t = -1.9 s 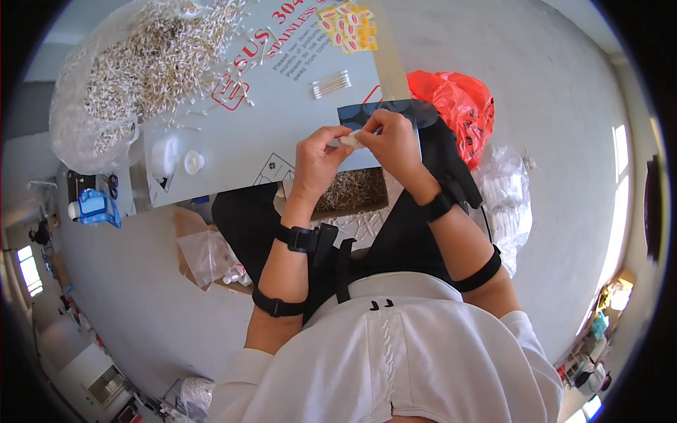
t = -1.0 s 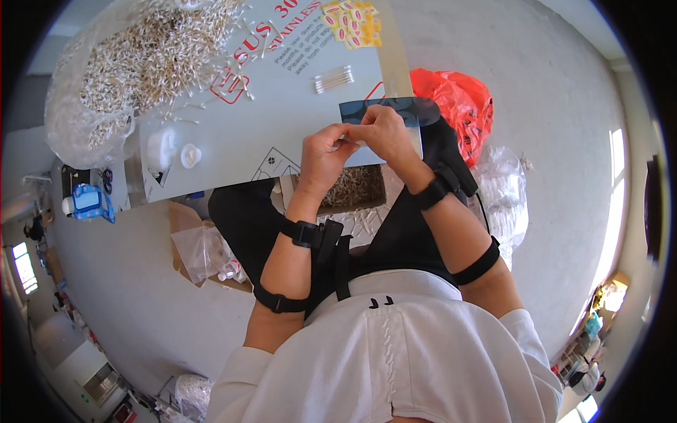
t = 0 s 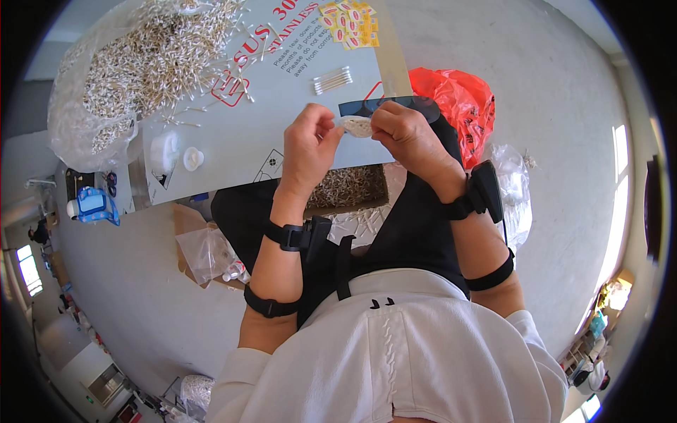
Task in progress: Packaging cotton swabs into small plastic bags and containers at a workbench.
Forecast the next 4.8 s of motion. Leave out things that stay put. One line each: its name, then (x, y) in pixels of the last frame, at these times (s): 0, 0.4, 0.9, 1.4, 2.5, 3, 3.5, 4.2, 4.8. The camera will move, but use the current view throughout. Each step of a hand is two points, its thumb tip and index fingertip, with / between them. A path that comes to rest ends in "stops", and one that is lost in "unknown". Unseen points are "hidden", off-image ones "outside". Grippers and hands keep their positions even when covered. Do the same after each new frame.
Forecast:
left hand: (342, 131)/(332, 128) (345, 128)/(340, 132) (349, 133)/(342, 130) (364, 131)/(355, 128) (353, 135)/(341, 133) (350, 137)/(347, 124) (346, 136)/(345, 131) (343, 135)/(344, 132) (340, 140)/(339, 139)
right hand: (376, 135)/(381, 129) (371, 143)/(379, 137) (370, 139)/(373, 133) (362, 146)/(358, 123) (362, 135)/(371, 131) (366, 132)/(370, 128) (364, 129)/(367, 126) (363, 136)/(356, 130) (367, 140)/(365, 135)

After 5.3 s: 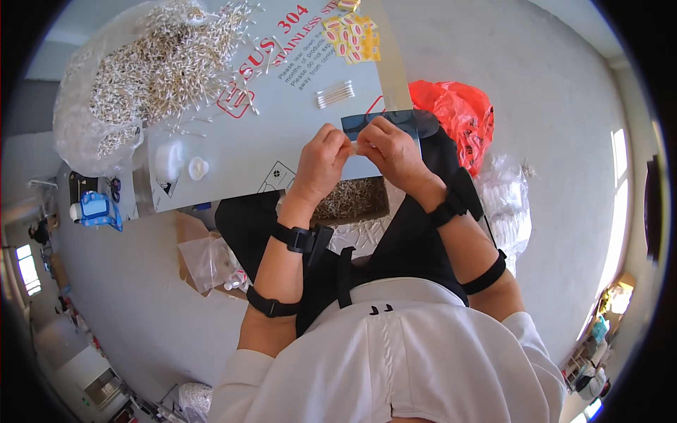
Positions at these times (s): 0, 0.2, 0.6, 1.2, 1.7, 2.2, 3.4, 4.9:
small clear packet of cotton swabs with yellow label: (353, 146) (355, 137) (353, 128) (358, 133) (361, 137) hidden (355, 150) (355, 150)
left hand: (348, 150)/(342, 147) (346, 149)/(341, 147) (349, 162)/(347, 161) (366, 180)/(366, 138) (364, 171)/(360, 131) (390, 122)/(376, 89) (347, 153)/(346, 149) (343, 150)/(343, 147)
right hand: (366, 151)/(370, 145) (366, 147)/(373, 145) (371, 161)/(372, 157) (373, 171)/(375, 167) (374, 170)/(375, 165) (375, 175)/(374, 169) (367, 153)/(367, 143) (365, 149)/(368, 145)

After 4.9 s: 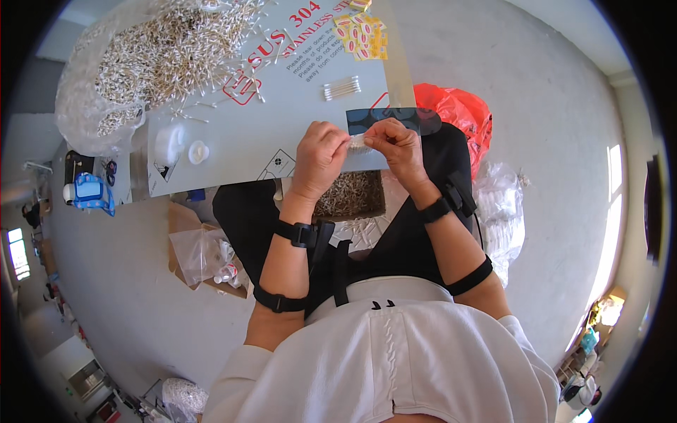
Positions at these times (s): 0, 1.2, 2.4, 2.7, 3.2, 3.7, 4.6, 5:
small clear packet of cotton swabs with yellow label: (358, 142) (369, 142) (363, 155) (364, 157) (363, 160) (363, 168) (363, 165) (362, 161)
left hand: (345, 141)/(345, 138) (348, 151)/(349, 147) (359, 178)/(357, 180) (360, 180)/(359, 181) (346, 185)/(340, 187) (358, 168)/(364, 149) (364, 174)/(365, 154) (366, 174)/(367, 158)
right hand: (367, 142)/(370, 138) (393, 133)/(387, 162) (368, 179)/(370, 180) (370, 179)/(372, 180) (377, 177)/(384, 180) (384, 171)/(389, 175) (370, 169)/(368, 158) (365, 165)/(367, 163)

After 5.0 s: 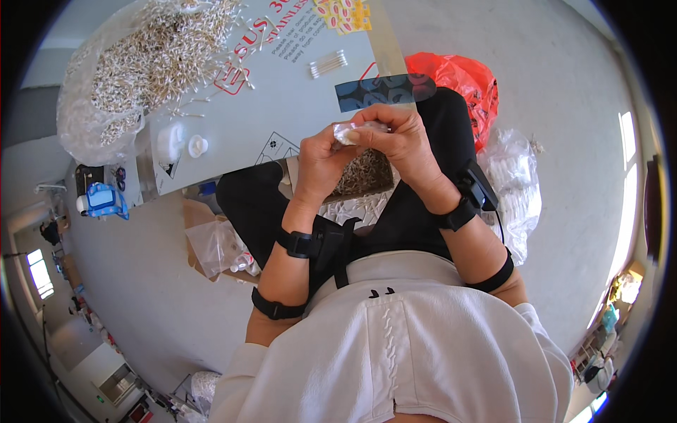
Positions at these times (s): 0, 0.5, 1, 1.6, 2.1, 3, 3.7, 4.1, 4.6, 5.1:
small clear packet of cotton swabs with yellow label: (351, 133) (352, 137) (353, 137) (353, 139) (352, 141) (368, 147) (374, 150) (369, 153) (366, 154) (374, 140)
left hand: (360, 147)/(358, 130) (361, 148)/(357, 133) (362, 152)/(356, 135) (359, 147)/(355, 131) (351, 138)/(358, 122) (391, 162)/(379, 133) (385, 171)/(377, 136) (390, 174)/(383, 135) (392, 166)/(386, 139) (379, 148)/(383, 125)
right hand: (351, 136)/(355, 134) (375, 124)/(369, 120) (382, 122)/(373, 116) (364, 141)/(361, 129) (373, 128)/(365, 134) (371, 156)/(366, 131) (371, 161)/(368, 132) (368, 161)/(364, 134) (369, 157)/(364, 131) (367, 156)/(364, 139)

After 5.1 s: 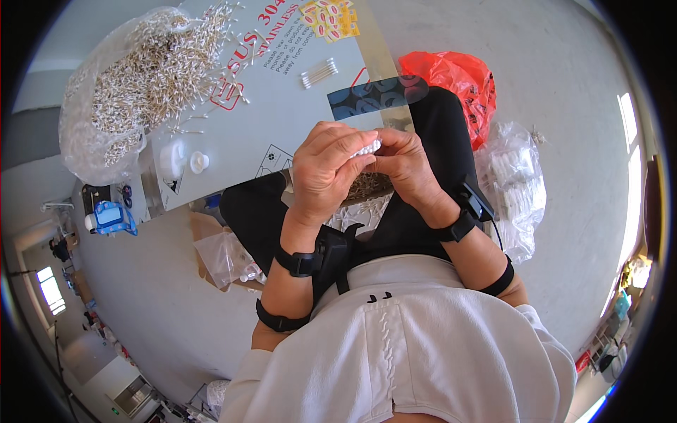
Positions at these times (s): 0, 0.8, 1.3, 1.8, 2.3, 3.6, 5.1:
small clear packet of cotton swabs with yellow label: (365, 148) (360, 140) (357, 144) (359, 147) (357, 148) (457, 77) (443, 97)
left hand: (370, 156)/(372, 133) (316, 124)/(341, 129) (356, 150)/(355, 132) (372, 157)/(365, 137) (360, 153)/(364, 139) (360, 142)/(344, 109) (368, 83)/(364, 71)
right hand: (360, 164)/(356, 148) (363, 156)/(356, 137) (362, 154)/(354, 140) (366, 155)/(357, 136) (364, 157)/(355, 140) (454, 93)/(453, 80) (449, 98)/(443, 90)

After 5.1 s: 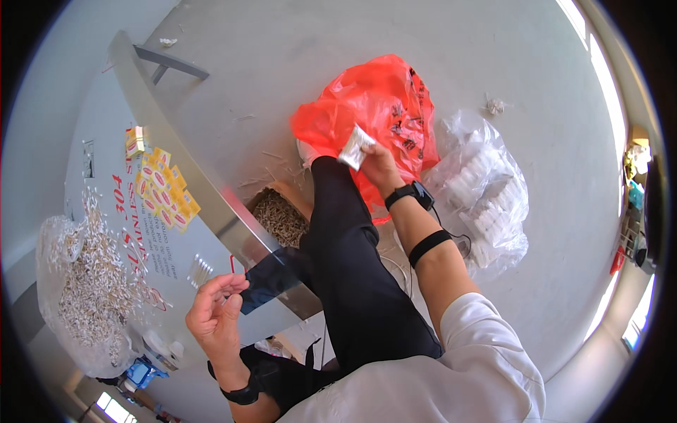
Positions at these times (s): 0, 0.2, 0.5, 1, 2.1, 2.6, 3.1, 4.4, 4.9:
small clear packet of cotton swabs with yellow label: (357, 147) (364, 114) (430, 70) hidden hidden hidden hidden hidden hidden
red plastic bag: (372, 118) (365, 126) (405, 119) (388, 123) (417, 112) (436, 115) (420, 124) stops
right hand: (364, 147)/(353, 135) (374, 116)/(376, 108) (429, 74)/(438, 70) (400, 145)/(390, 118) (463, 119)/(469, 110) (504, 161)/(511, 145) (391, 107)/(392, 74) (266, 311)/(268, 310) (282, 302)/(281, 300)

